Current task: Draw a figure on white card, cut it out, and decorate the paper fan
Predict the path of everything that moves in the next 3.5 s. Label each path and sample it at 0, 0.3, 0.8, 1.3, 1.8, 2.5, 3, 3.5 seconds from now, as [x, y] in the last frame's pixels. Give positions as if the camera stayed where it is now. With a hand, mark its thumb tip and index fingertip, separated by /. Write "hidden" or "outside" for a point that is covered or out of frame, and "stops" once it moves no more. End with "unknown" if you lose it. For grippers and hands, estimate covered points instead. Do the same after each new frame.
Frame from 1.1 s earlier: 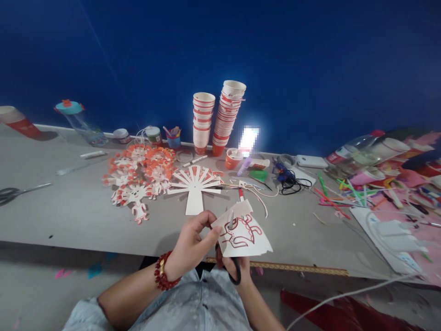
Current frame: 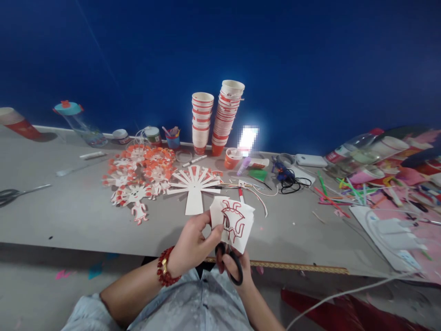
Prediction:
left hand: [220, 223]/[223, 228] [220, 223]/[224, 226] [220, 222]/[224, 226] [221, 222]/[224, 225] [220, 223]/[224, 227] [218, 221]/[223, 225] [214, 217]/[212, 225] [214, 211]/[210, 222]

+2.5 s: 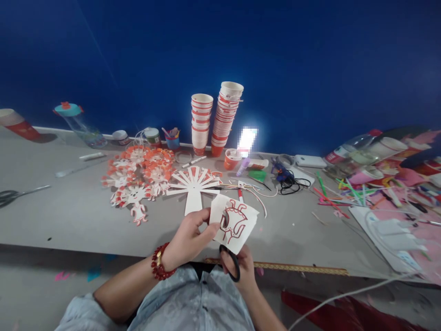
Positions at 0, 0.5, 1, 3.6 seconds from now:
white card with red figure drawing: [234, 222] [231, 225] [230, 225] [220, 231]
left hand: [217, 222]/[222, 226] [213, 218]/[211, 226] [213, 212]/[209, 223] [212, 213]/[207, 221]

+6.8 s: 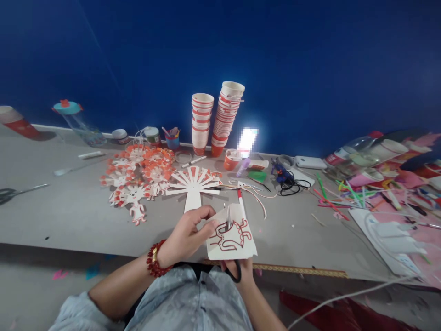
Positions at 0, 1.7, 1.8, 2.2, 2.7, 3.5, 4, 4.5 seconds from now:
white card with red figure drawing: [231, 234] [220, 234] [221, 232] [216, 225] stops
left hand: [216, 221]/[212, 229] [216, 208]/[212, 215] [212, 207]/[213, 213] [217, 224]/[221, 229] stops

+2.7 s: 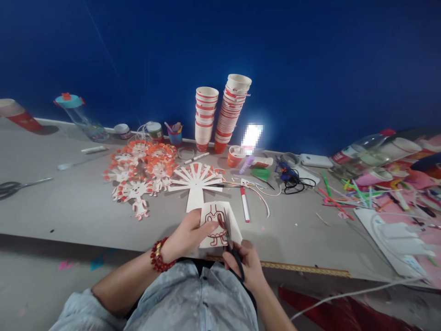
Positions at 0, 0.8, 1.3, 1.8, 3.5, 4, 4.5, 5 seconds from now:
right hand: [223, 251]/[225, 262] [222, 248]/[226, 261] [221, 248]/[229, 265] [223, 248]/[231, 265] [228, 248]/[243, 264] [229, 248]/[247, 261] [231, 253]/[237, 260] [230, 248]/[238, 260]

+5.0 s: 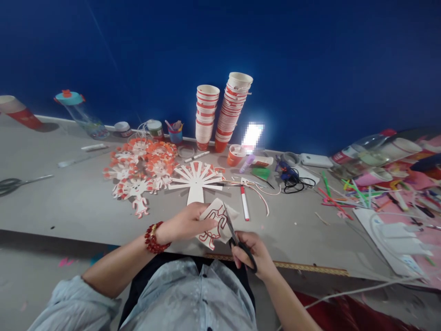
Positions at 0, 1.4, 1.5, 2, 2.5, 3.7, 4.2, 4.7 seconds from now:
right hand: [230, 245]/[238, 257] [231, 248]/[249, 254] [230, 249]/[248, 255] [229, 251]/[248, 252] stops

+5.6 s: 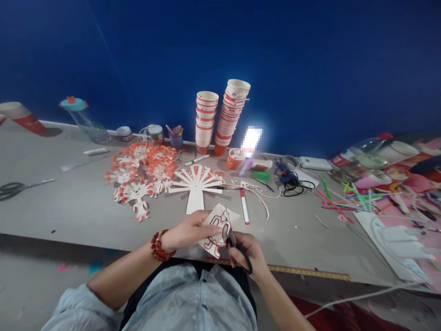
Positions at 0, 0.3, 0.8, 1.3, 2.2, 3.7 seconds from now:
white card with red figure drawing: [218, 229] [220, 231] [221, 233] [223, 233] [222, 235] [224, 236]
left hand: [224, 230]/[222, 235] [226, 230]/[221, 237] [226, 231]/[222, 239] [229, 229]/[227, 236] [225, 219]/[218, 226] [224, 220]/[218, 227]
right hand: [227, 248]/[234, 254] [228, 249]/[230, 255] [226, 248]/[229, 255] [225, 246]/[225, 253] [225, 252]/[227, 260] [225, 255]/[225, 259]

